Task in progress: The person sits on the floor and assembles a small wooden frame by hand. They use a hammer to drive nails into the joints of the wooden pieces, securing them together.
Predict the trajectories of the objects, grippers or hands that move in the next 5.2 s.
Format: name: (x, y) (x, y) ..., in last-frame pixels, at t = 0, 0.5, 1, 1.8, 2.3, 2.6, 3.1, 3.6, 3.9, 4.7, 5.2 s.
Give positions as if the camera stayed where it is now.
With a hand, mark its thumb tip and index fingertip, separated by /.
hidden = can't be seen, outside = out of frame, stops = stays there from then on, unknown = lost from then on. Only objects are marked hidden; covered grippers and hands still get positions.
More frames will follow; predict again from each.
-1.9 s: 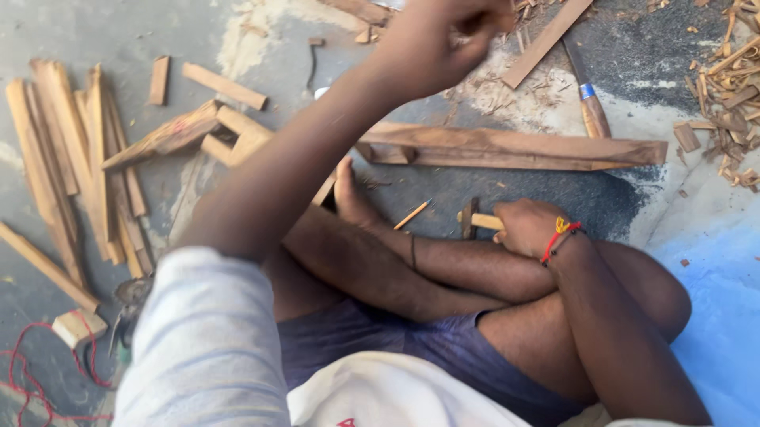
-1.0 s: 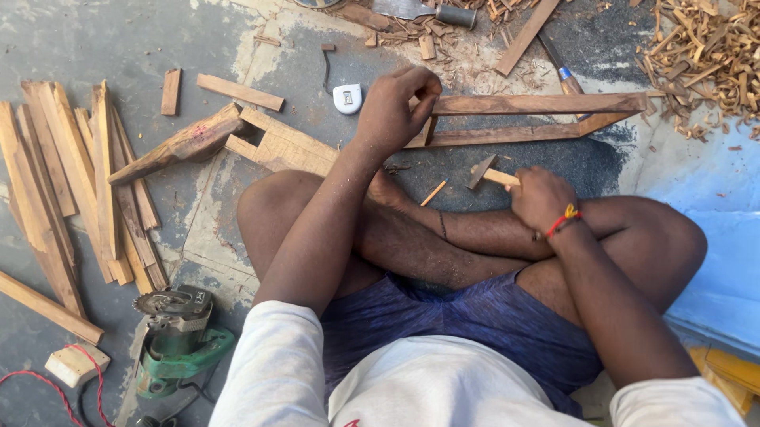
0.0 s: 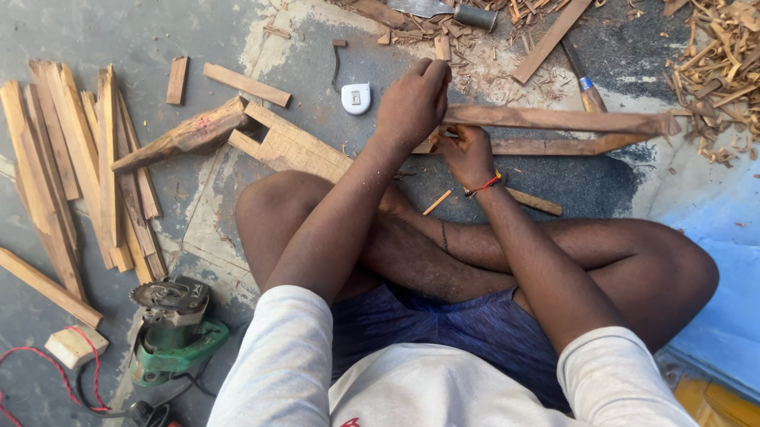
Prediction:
narrow wooden frame: (540, 130) (540, 134) (537, 120) (542, 131) (545, 125) (543, 119) (546, 117) (547, 116) (550, 115) (550, 114) (555, 118)
left hand: (443, 84)/(441, 75) (441, 81)/(440, 73) (433, 76)/(432, 68) (438, 72)/(435, 69) (432, 69)/(428, 61) (431, 68)/(427, 62) (437, 66)/(432, 62) (438, 69)/(434, 64) stops
right hand: (434, 136)/(432, 132) (437, 144)/(433, 130) (438, 144)/(441, 120) (451, 127)/(449, 102) (442, 126)/(444, 110) (449, 119)/(441, 113) (442, 123)/(437, 125) (450, 121)/(445, 113) (448, 119)/(442, 113) (450, 118)/(442, 108) (436, 150)/(444, 123)

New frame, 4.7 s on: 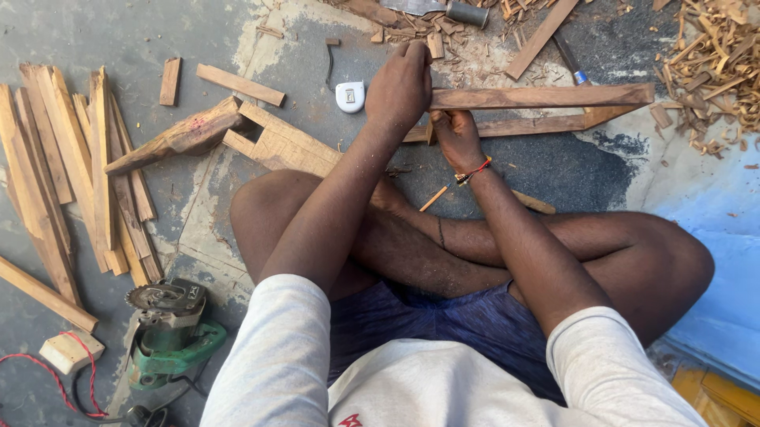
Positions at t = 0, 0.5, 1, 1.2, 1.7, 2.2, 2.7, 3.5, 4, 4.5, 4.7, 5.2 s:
right hand: (434, 111)/(427, 102) (422, 146)/(429, 118) (427, 135)/(428, 127) (427, 137)/(433, 130) (425, 139)/(427, 125) (423, 138)/(430, 119) (440, 122)/(441, 91) (434, 115)/(434, 95) (429, 145)/(436, 135) (426, 142)/(437, 140) (425, 142)/(433, 135) (423, 142)/(432, 128)

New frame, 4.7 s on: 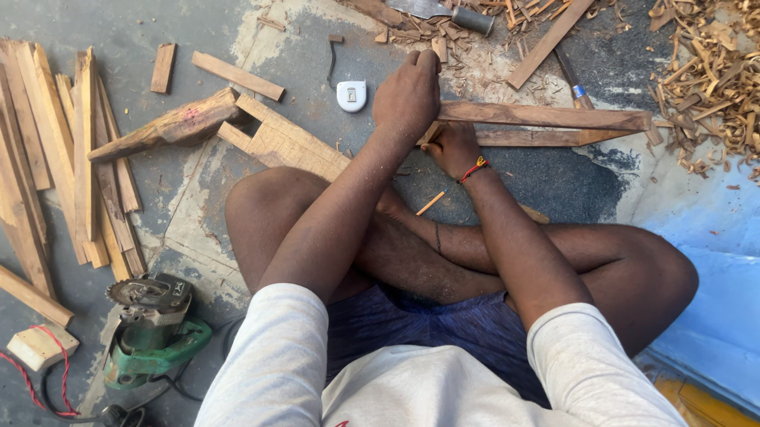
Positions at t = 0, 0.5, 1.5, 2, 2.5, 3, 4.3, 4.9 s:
wooden-handled hammer: (532, 213) (532, 213) (532, 213) (532, 213) (532, 213) (532, 213) (532, 213) (506, 196)
left hand: (432, 78)/(430, 69) (431, 75)/(430, 67) (433, 76)/(429, 68) (434, 76)/(431, 68) (436, 74)/(432, 68) (441, 73)/(438, 69) (447, 100)/(446, 95) (447, 102)/(449, 98)
right hand: (424, 148)/(433, 141) (422, 148)/(432, 134) (440, 124)/(443, 105) (442, 126)/(444, 102) (431, 138)/(438, 121) (424, 149)/(437, 116) (436, 150)/(447, 112) (509, 205)/(516, 188)

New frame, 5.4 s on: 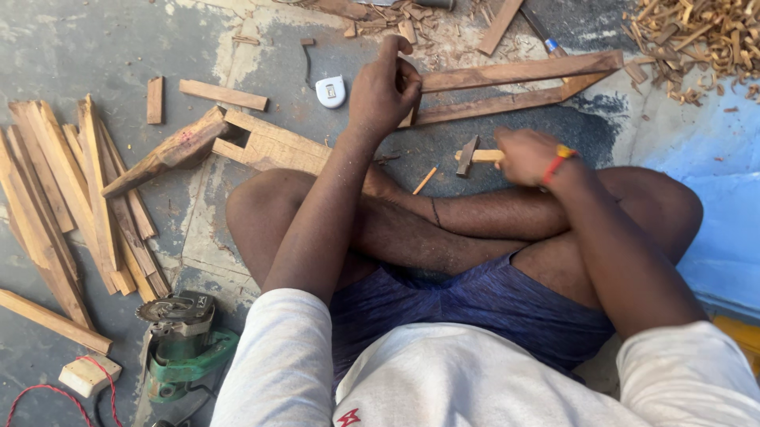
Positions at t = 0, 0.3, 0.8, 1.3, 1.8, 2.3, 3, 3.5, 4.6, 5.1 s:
wooden-handled hammer: (487, 155) (477, 112) (437, 80) (442, 66) (473, 60) (559, 189) (616, 343) (604, 336) (594, 299) (482, 199)
narrow wooden frame: (508, 88) (518, 87) (514, 86) (517, 80) (513, 84) (496, 75) (507, 72) (522, 71) (504, 74) (483, 73)
left hand: (411, 81)/(406, 51) (418, 83)/(411, 57) (414, 83)/(407, 61) (414, 78)/(407, 61) (412, 75)/(407, 57) (408, 58)/(402, 36) (413, 56)/(406, 37) (414, 52)/(410, 32) (421, 49)/(417, 31) (412, 50)/(410, 36)
right hand: (502, 165)/(509, 154) (485, 132)/(496, 126) (463, 105)/(463, 67) (462, 100)/(469, 63) (479, 85)/(486, 57) (553, 184)/(561, 150) (621, 320)/(628, 278) (608, 316)/(609, 268) (613, 296)/(619, 246) (503, 200)/(487, 185)

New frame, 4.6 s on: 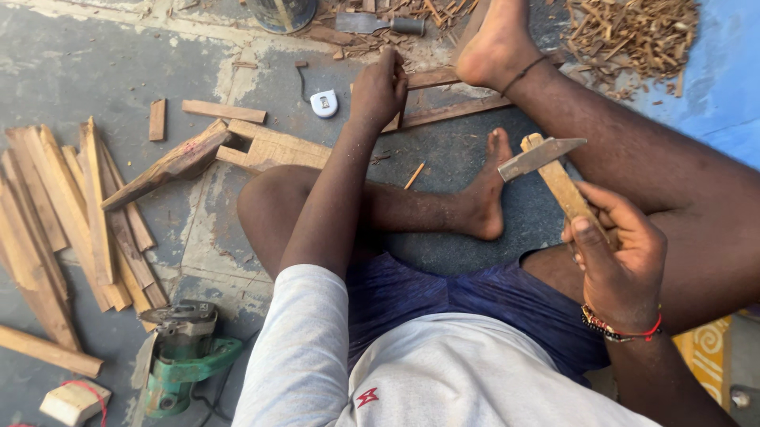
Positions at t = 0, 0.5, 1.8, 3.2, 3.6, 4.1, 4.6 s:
wooden-handled hammer: (559, 185) (463, 180) (466, 107) (450, 144) (446, 148) (435, 165) (431, 171)
narrow wooden frame: (469, 95) (452, 96) (454, 99) (451, 101) (446, 104) (443, 95) (447, 88)
left hand: (401, 79)/(397, 65) (394, 81)/(392, 70) (401, 105)/(395, 86) (399, 106)/(396, 92) (399, 110)/(393, 92) (401, 105)/(390, 93) (396, 102)/(388, 90)
right hand: (579, 220)/(576, 187) (482, 193)/(467, 184) (478, 132)/(469, 116) (468, 153)/(460, 140) (462, 161)/(458, 147) (450, 173)/(445, 162) (450, 176)/(444, 169)

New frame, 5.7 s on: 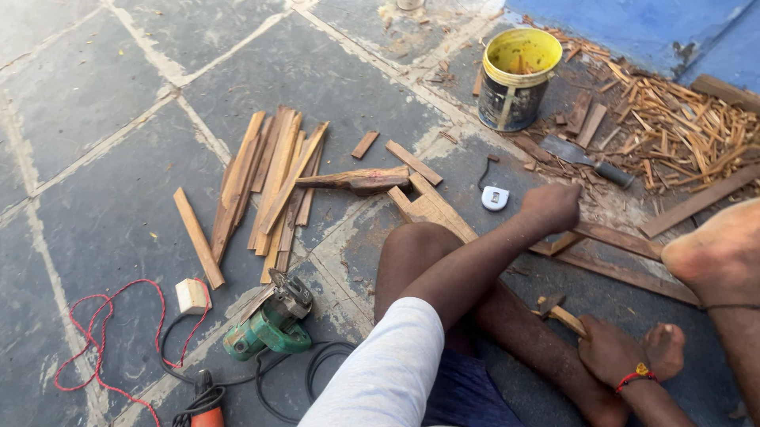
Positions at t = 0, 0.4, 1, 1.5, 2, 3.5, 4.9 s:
wooden-handled hammer: (565, 318) (612, 291) (652, 249) (626, 266) (633, 260) (619, 247) (636, 236)
narrow wooden frame: (635, 259) (639, 269) (626, 270) (648, 271) (647, 272) (647, 271) (610, 263)
left hand: (568, 205)/(569, 197) (559, 212)/(557, 214) (561, 217)/(562, 220) (572, 219)/(570, 221) (571, 221)/(570, 222) (574, 220)/(567, 226) (570, 221)/(564, 225)
right hand: (584, 339)/(580, 326) (635, 318)/(628, 308) (655, 278)/(662, 261) (628, 281)/(614, 276) (638, 274)/(644, 263) (628, 267)/(643, 244) (633, 263)/(652, 237)

